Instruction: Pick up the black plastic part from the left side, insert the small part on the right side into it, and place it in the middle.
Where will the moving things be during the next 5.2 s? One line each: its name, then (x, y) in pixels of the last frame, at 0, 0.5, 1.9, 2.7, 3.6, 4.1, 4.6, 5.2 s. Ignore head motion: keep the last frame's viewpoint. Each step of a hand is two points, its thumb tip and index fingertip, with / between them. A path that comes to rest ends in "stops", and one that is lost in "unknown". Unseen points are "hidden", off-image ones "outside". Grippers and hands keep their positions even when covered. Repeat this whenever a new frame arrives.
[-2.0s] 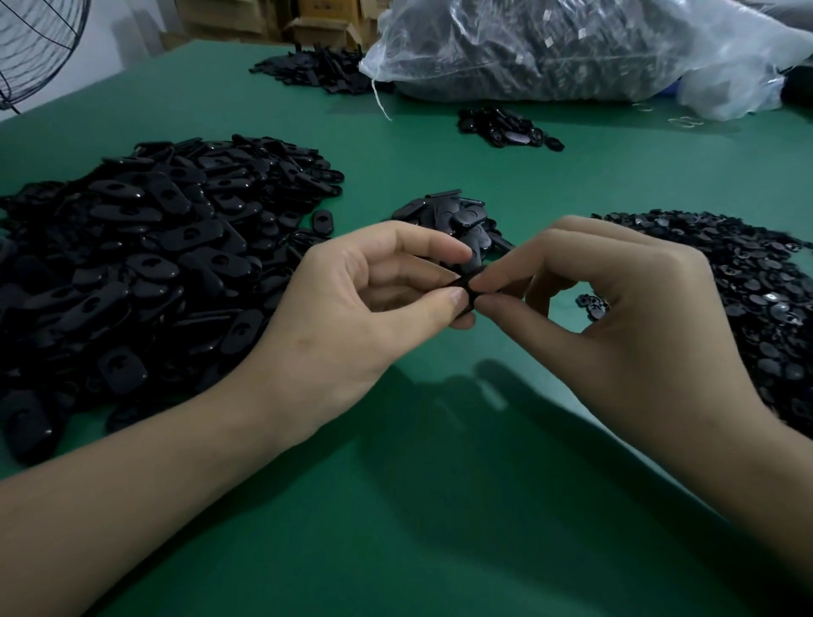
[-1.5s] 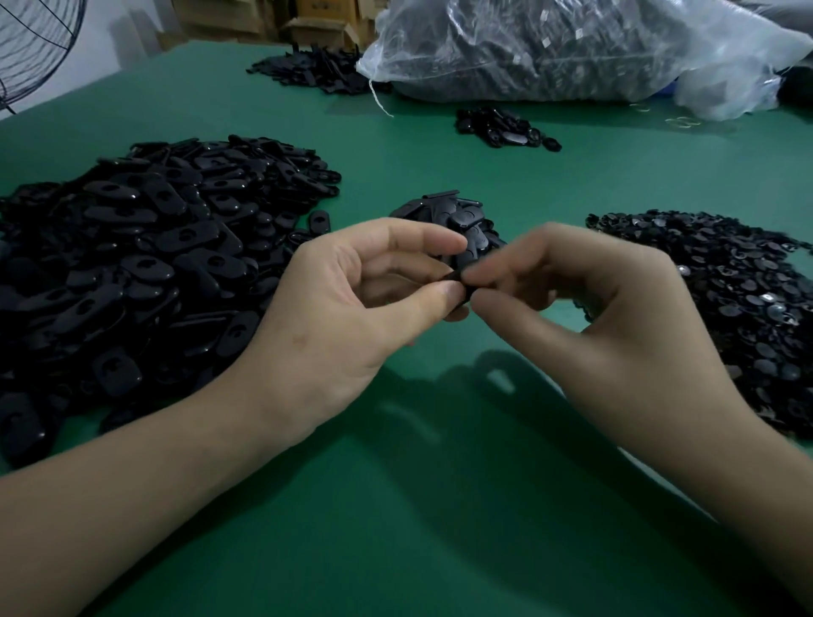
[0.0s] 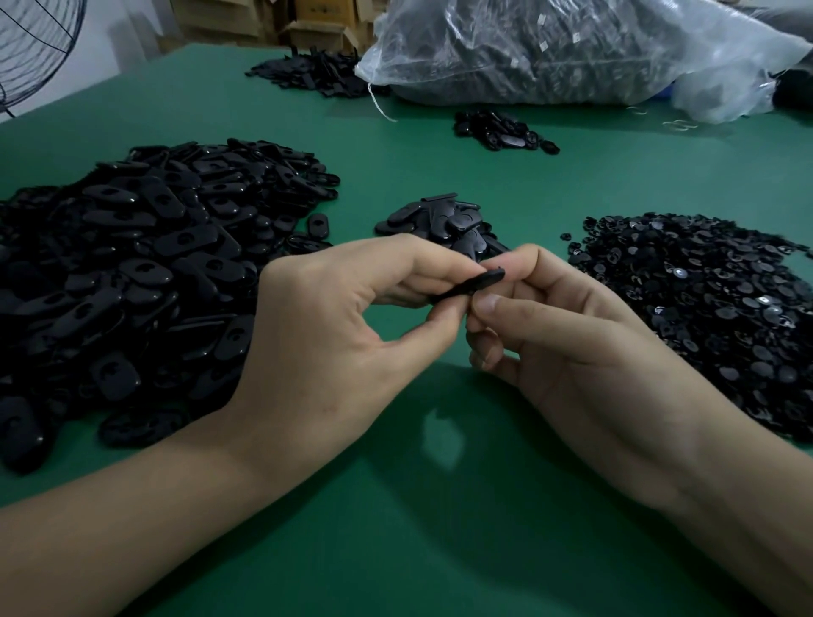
black oval plastic part: (469, 285) (469, 292) (474, 296) (451, 244) (468, 229) stops
black oval plastic part: (318, 226) (318, 226) (318, 226) hidden hidden (344, 234) (380, 222) (455, 289)
left hand: (453, 292)/(460, 273) (461, 298)/(463, 275) (458, 294)/(467, 270) (456, 263)/(463, 225) (332, 230)/(321, 219) (327, 229)/(335, 231) (375, 217)/(381, 220) (457, 291)/(456, 295)
right hand: (479, 317)/(481, 288) (482, 321)/(491, 296) (485, 326)/(509, 295) (501, 282)/(505, 270) (520, 274)/(522, 261) (567, 228)/(560, 212) (579, 236)/(589, 235) (596, 205)/(569, 213)

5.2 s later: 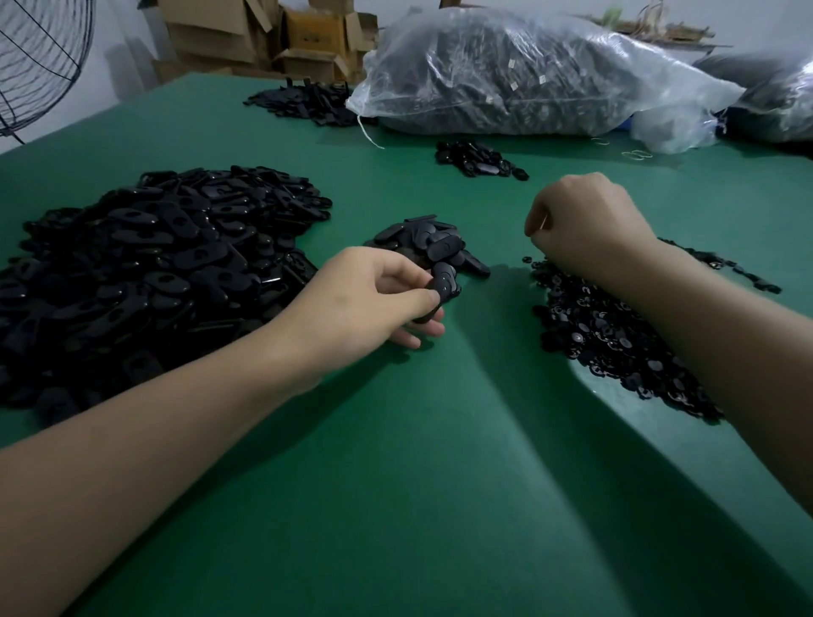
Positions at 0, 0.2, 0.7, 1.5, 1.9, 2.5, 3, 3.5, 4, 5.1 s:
black oval plastic part: (432, 298) (426, 296) (419, 290) (393, 273) (416, 282) (427, 291) (430, 295) (423, 315) (410, 300) (427, 281)
small black round insert: hidden hidden (459, 277) (445, 291) (445, 292) (441, 295) (437, 302) (433, 308) hidden hidden
left hand: (433, 299)/(432, 303) (424, 293)/(425, 294) (421, 311)/(422, 276) (404, 293)/(406, 257) (421, 309)/(423, 276) (436, 326)/(432, 287) (431, 320)/(439, 289) (417, 310)/(437, 295) (418, 292)/(424, 276) (433, 293)/(435, 269)
right hand: (552, 227)/(531, 234) (481, 242)/(475, 234) (472, 288)/(456, 271) (459, 297)/(446, 285) (458, 298)/(442, 290) (447, 304)/(445, 300) (451, 307)/(448, 312) (446, 305)/(443, 309) (445, 311)/(417, 275) (445, 311)/(452, 303)

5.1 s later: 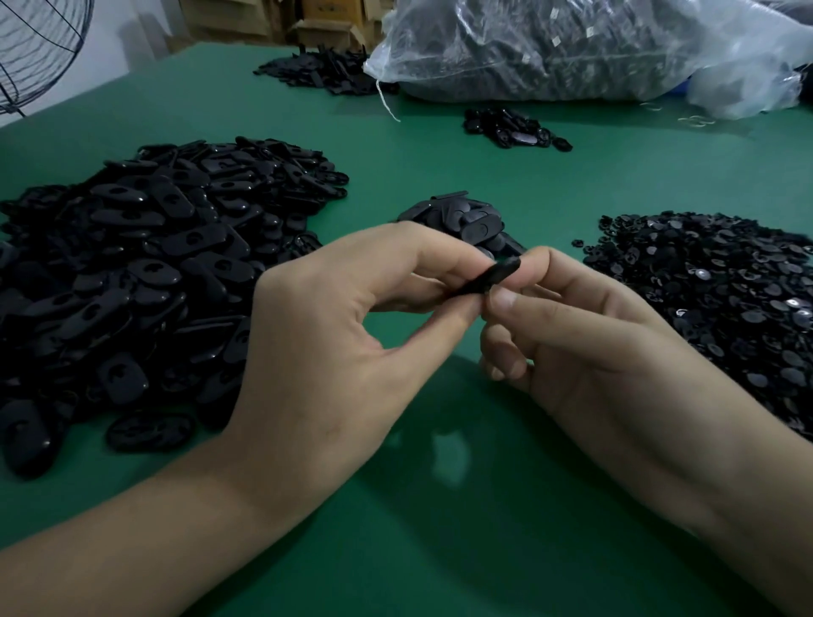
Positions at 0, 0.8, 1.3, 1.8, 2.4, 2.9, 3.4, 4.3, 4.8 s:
black oval plastic part: (488, 277) (489, 280) (488, 284) (488, 286) (481, 298) (463, 200) (455, 214) stops
right hand: (500, 315)/(509, 304) (509, 316)/(503, 292) (494, 318)/(513, 305) (475, 311)/(488, 295) (503, 276)/(503, 318) (525, 270)/(520, 273) (518, 274)/(520, 279) (511, 274)/(514, 286) (519, 263)/(511, 265)

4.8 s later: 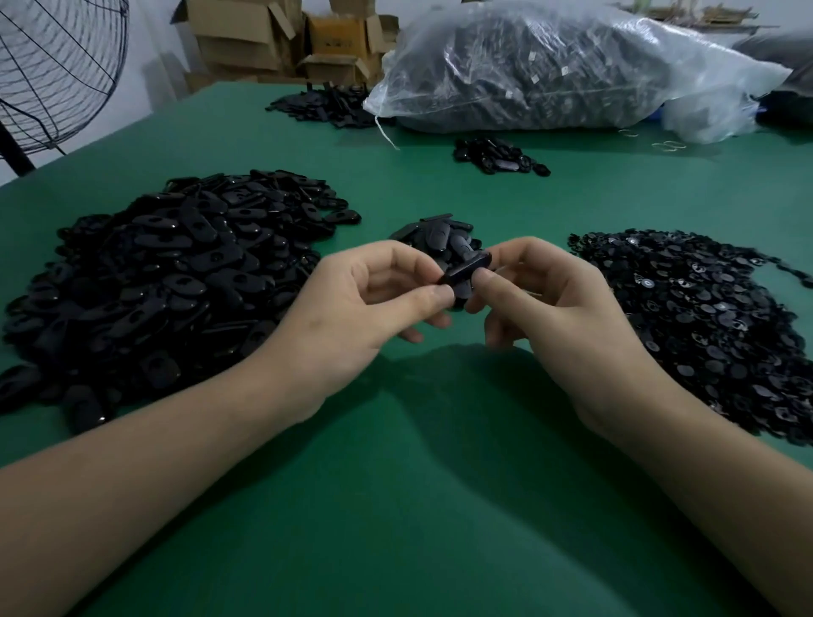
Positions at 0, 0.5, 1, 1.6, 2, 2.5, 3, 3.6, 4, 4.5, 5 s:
black oval plastic part: (464, 268) (441, 284) (424, 303) (435, 316) (437, 321) (434, 315) (412, 283) (434, 293) (437, 296) (437, 299) (431, 316)
small black round insert: hidden hidden hidden hidden hidden hidden (457, 276) (447, 291) (448, 291) (442, 301) (430, 302)
left hand: (443, 300)/(437, 289) (421, 303)/(430, 307) (419, 310)/(417, 318) (432, 320)/(436, 330) (433, 326)/(436, 332) (433, 322)/(437, 326) (410, 300)/(436, 272) (428, 319)/(435, 313) (432, 321)/(436, 317) (435, 324)/(438, 323) (420, 308)/(436, 323)
right hand: (479, 274)/(474, 276) (484, 273)/(477, 287) (572, 269)/(564, 260) (539, 271)/(545, 252) (554, 272)/(542, 279) (550, 252)/(534, 240) (474, 277)/(476, 253) (464, 296)/(468, 266) (448, 297)/(467, 267) (444, 309)/(459, 287) (446, 305)/(432, 292)

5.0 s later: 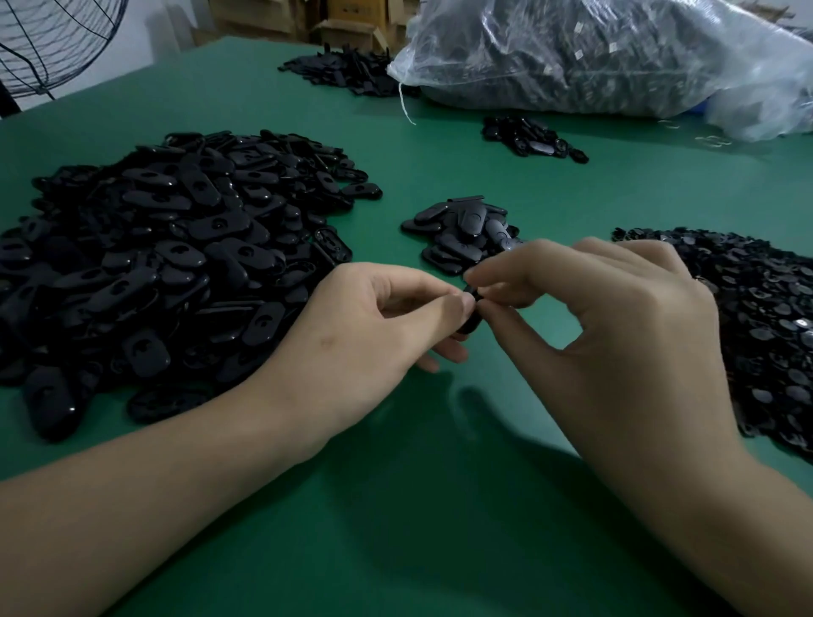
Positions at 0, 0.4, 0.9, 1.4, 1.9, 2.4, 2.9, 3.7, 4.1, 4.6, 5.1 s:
black oval plastic part: (470, 312) (448, 288) (460, 269) (484, 276) (490, 281) (493, 285) (489, 278) (487, 285) (494, 232) (470, 229) (474, 241)
left hand: (457, 301)/(476, 320) (437, 285)/(451, 302) (453, 283)/(456, 287) (476, 302)/(486, 295) (469, 291)/(482, 287) (470, 274)/(477, 281) (473, 288)/(480, 299) (488, 297)/(486, 287) (495, 261)/(489, 219) (493, 232)/(470, 206) (353, 203)/(361, 170)
right hand: (493, 300)/(479, 283) (491, 314)/(451, 210) (518, 273)/(526, 227) (486, 313)/(493, 307) (493, 312)/(473, 296) (499, 319)/(480, 294) (498, 302)/(504, 299) (499, 284)/(497, 306) (560, 252)/(533, 254) (506, 304)/(531, 262) (509, 299)/(519, 242)

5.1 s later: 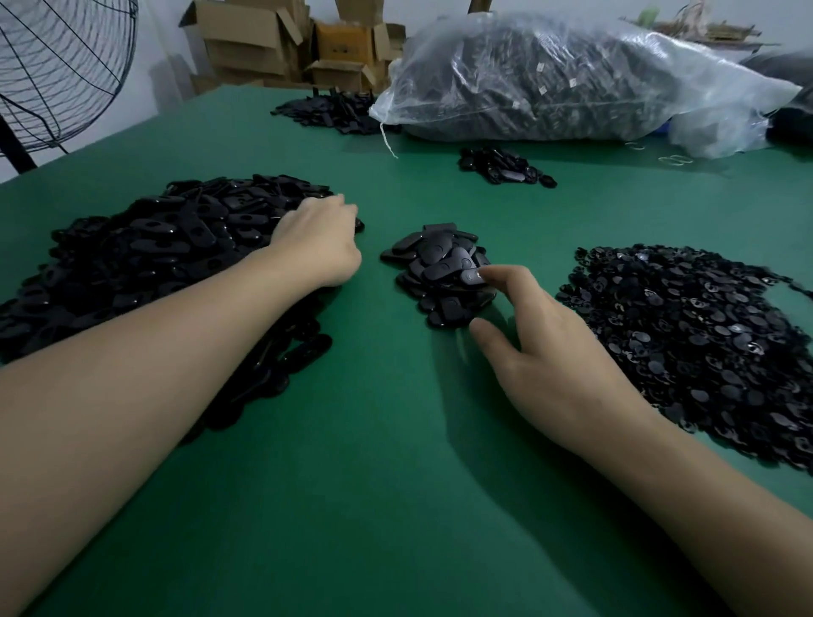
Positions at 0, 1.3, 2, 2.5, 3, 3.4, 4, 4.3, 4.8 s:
black oval plastic part: hidden (353, 238) (450, 319) (435, 345) (431, 342) (399, 320) (404, 347) stops
small black round insert: hidden hidden hidden (533, 313) (480, 298) (464, 304) (435, 324) (429, 323) (439, 334)
left hand: (338, 237)/(345, 206) (348, 238)/(360, 227) (455, 347)/(459, 308) (426, 374)/(439, 313) (425, 362)/(439, 321) (404, 325)/(425, 296) (432, 334)/(431, 324) (428, 327)/(427, 324) (432, 333)/(432, 325)
right hand: (472, 319)/(480, 268) (559, 296)/(550, 269) (555, 299)/(537, 298) (539, 306)/(522, 282) (498, 313)/(473, 294) (480, 317)/(462, 300) (435, 332)/(448, 314) (441, 318)/(441, 305) (447, 327)/(429, 346)

